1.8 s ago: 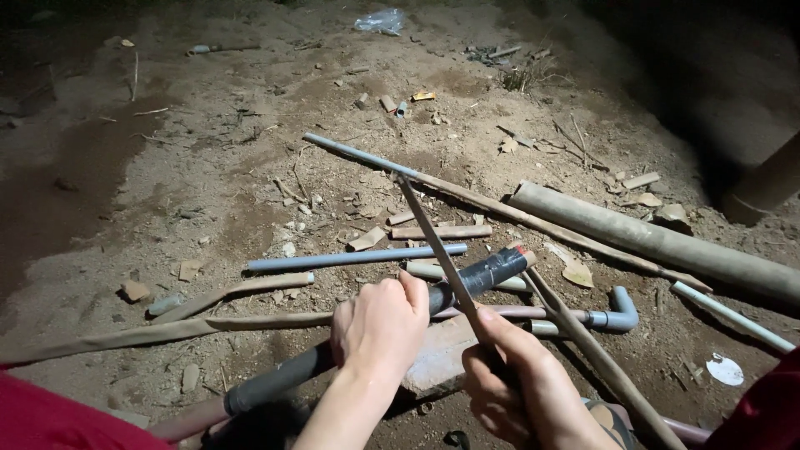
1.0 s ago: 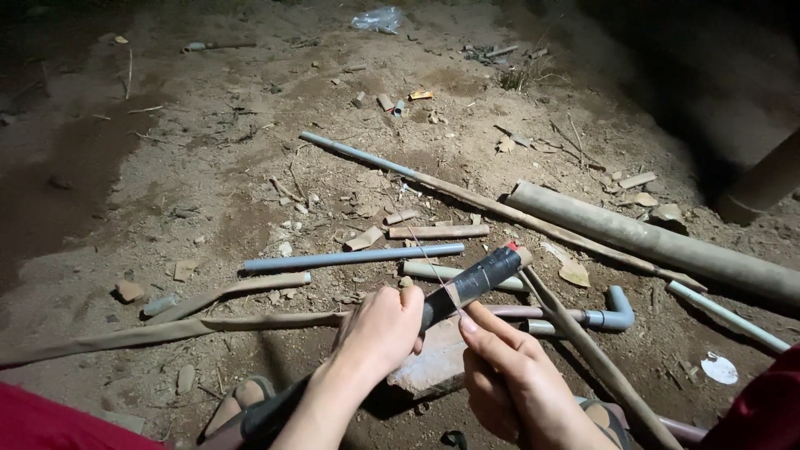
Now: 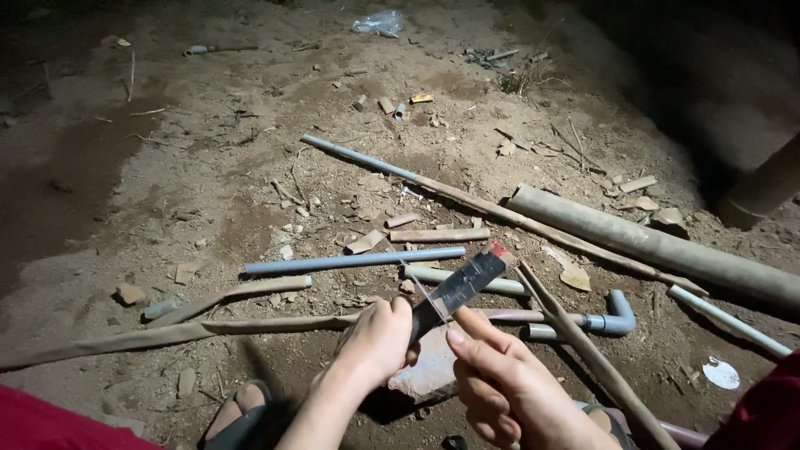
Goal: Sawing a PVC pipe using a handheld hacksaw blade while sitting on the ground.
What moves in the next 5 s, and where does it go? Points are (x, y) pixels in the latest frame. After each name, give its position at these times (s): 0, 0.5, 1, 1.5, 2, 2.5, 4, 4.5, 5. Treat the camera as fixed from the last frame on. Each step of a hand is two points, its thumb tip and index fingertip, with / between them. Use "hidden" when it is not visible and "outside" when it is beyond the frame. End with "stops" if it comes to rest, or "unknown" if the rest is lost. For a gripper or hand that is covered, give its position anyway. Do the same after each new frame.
dark tape-wrapped PVC pipe: (425, 316) (432, 310) (408, 297) (407, 303) (403, 310) (391, 339) (394, 357) stops
hacksaw blade: (434, 306) (436, 293) (445, 267) (512, 251) (388, 286) hidden hidden hidden (423, 357)
left hand: (399, 304)/(411, 347) (404, 289)/(400, 336) (380, 281)/(388, 325) (380, 286)/(396, 338) (377, 281)/(390, 334) (401, 344)/(381, 333) (376, 383)/(377, 376) (387, 367)/(370, 362) (385, 379)/(377, 376)
right hand: (459, 336)/(431, 316) (466, 340)/(447, 319) (492, 317)/(442, 303) (477, 330)/(439, 308) (458, 392)/(420, 319) (469, 398)/(479, 375) unknown

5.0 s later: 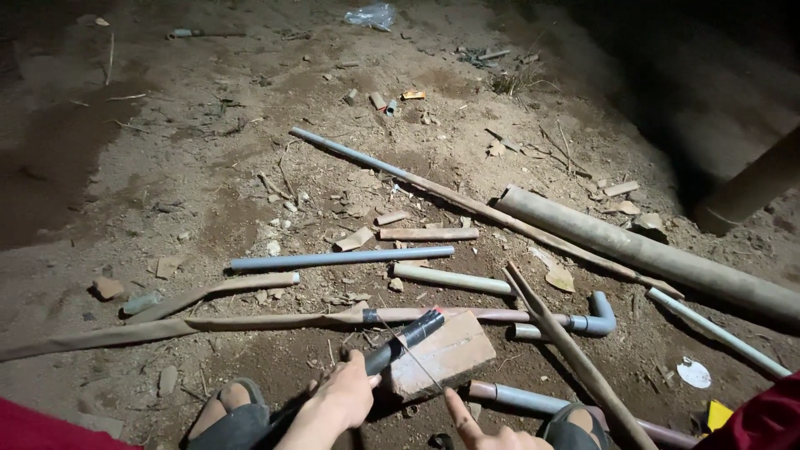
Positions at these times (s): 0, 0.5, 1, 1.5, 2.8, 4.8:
hacksaw blade: (411, 355) (410, 350) (405, 342) (395, 328) (390, 322) (398, 335)
left hand: (372, 377)/(364, 374) (361, 381)/(362, 369) (358, 383)/(364, 367) (359, 378)/(361, 370) (373, 372)/(364, 364) (355, 387)/(366, 370)
right hand: (470, 425)/(450, 383) (473, 426)/(440, 383) (475, 422)/(431, 373) (452, 392)/(422, 363) (436, 377)/(432, 369) (481, 401)/(452, 372)

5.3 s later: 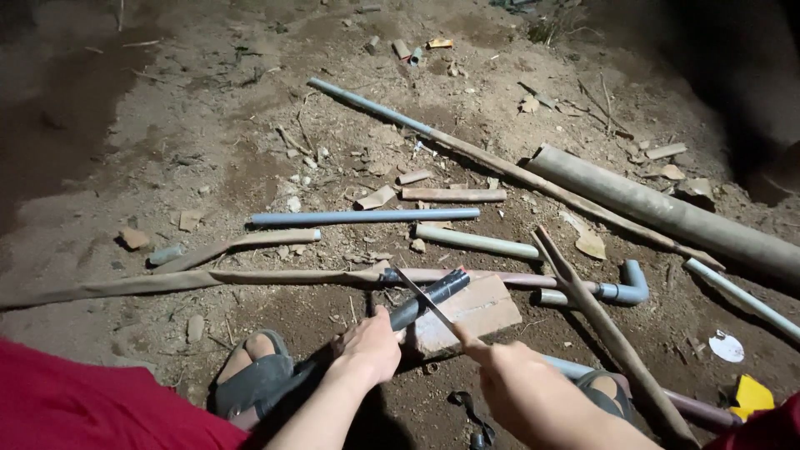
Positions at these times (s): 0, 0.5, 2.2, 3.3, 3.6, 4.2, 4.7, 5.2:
hacksaw blade: (426, 300) (426, 300) (432, 305) (417, 290) (430, 304) (416, 291) (420, 288) (446, 317)
left hand: (376, 345)/(388, 332) (378, 346)/(388, 325) (381, 334)/(390, 323) (394, 324)/(392, 323) stops
right hand: (487, 376)/(461, 334) (491, 367)/(459, 340) (492, 376)/(464, 344) (481, 335)/(486, 339) (496, 365)/(464, 334) (474, 345)/(469, 333) (476, 342)/(492, 329) (519, 394)/(529, 387)

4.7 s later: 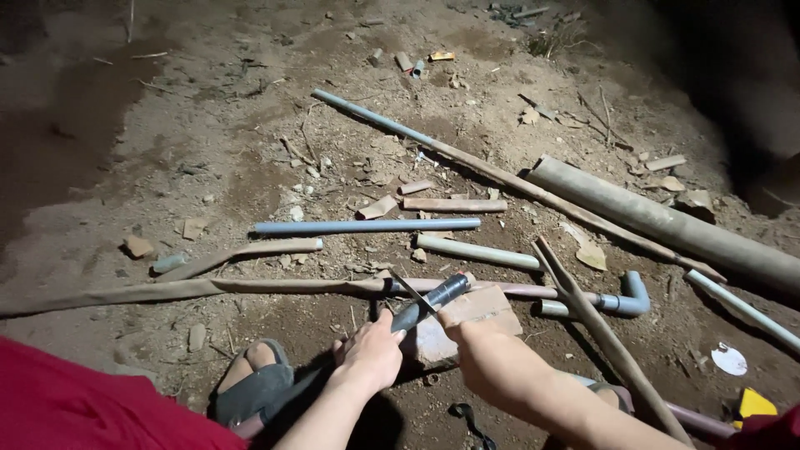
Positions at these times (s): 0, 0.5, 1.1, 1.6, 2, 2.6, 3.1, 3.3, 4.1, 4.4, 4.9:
hacksaw blade: (416, 295) (442, 324) (431, 313) (429, 312) (435, 319) (428, 311) (434, 316) (427, 313) (431, 317) stops
left hand: (396, 333)/(391, 328) (393, 336)/(391, 327) (389, 337)/(392, 328) (387, 340)/(394, 326) (382, 342)/(393, 324) (388, 339)/(390, 321) (387, 335)/(391, 323) (390, 337)/(393, 330) (384, 343)/(389, 323) (380, 346)/(388, 325) (378, 345)/(382, 312)
right hand: (472, 349)/(488, 335) (515, 401)/(525, 394) (483, 378)/(493, 384) (484, 381)/(493, 388) (496, 379)/(499, 382) (478, 377)/(487, 384) (500, 392)/(520, 391) (473, 369)/(489, 385) (484, 387)/(507, 390) (480, 382)/(487, 388) (486, 384)/(490, 386)

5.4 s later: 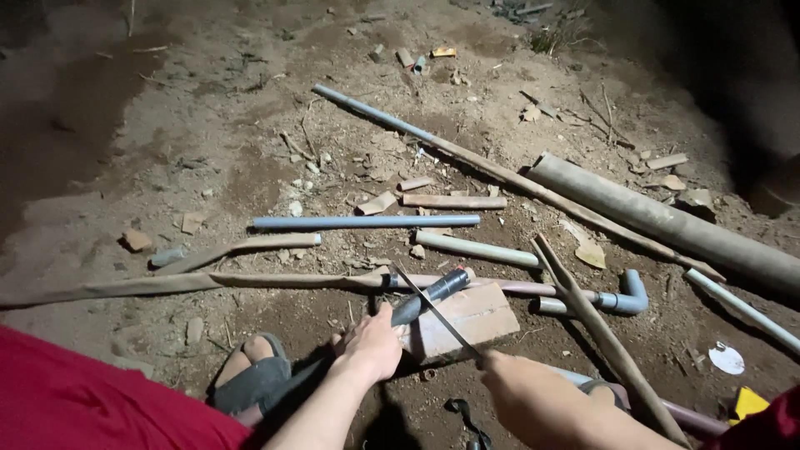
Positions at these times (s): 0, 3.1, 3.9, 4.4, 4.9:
hacksaw blade: (436, 311) (439, 314) (423, 296) (433, 308) (434, 314)
left hand: (379, 343)/(394, 321) (387, 340)/(398, 325) (384, 345)/(397, 326) (397, 324)/(387, 316) (387, 335)/(385, 331)
right hand: (482, 378)/(492, 382) (547, 380)/(525, 378) (484, 358)/(509, 363) (486, 372)/(498, 390) (489, 386)/(496, 374)

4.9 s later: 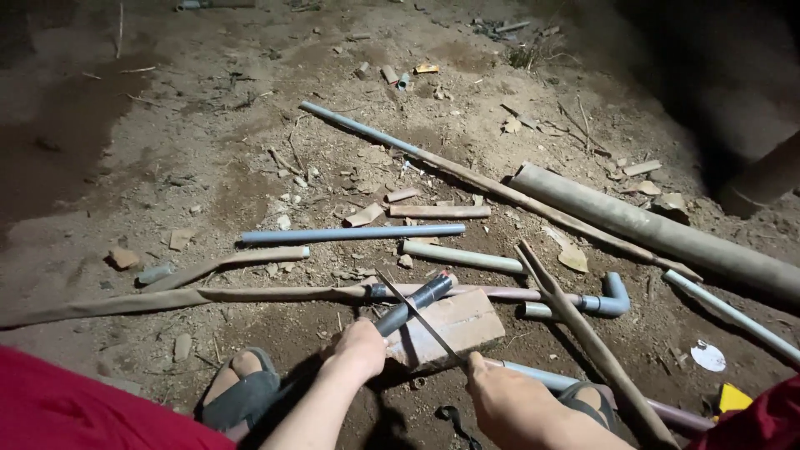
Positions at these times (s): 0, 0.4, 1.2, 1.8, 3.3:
hacksaw blade: (421, 320) (429, 324) (426, 322) (408, 308) (416, 311)
right hand: (477, 388)/(483, 377) (503, 408)/(494, 374) (485, 388)/(489, 383) (484, 373)/(502, 358) (504, 381)/(501, 358)

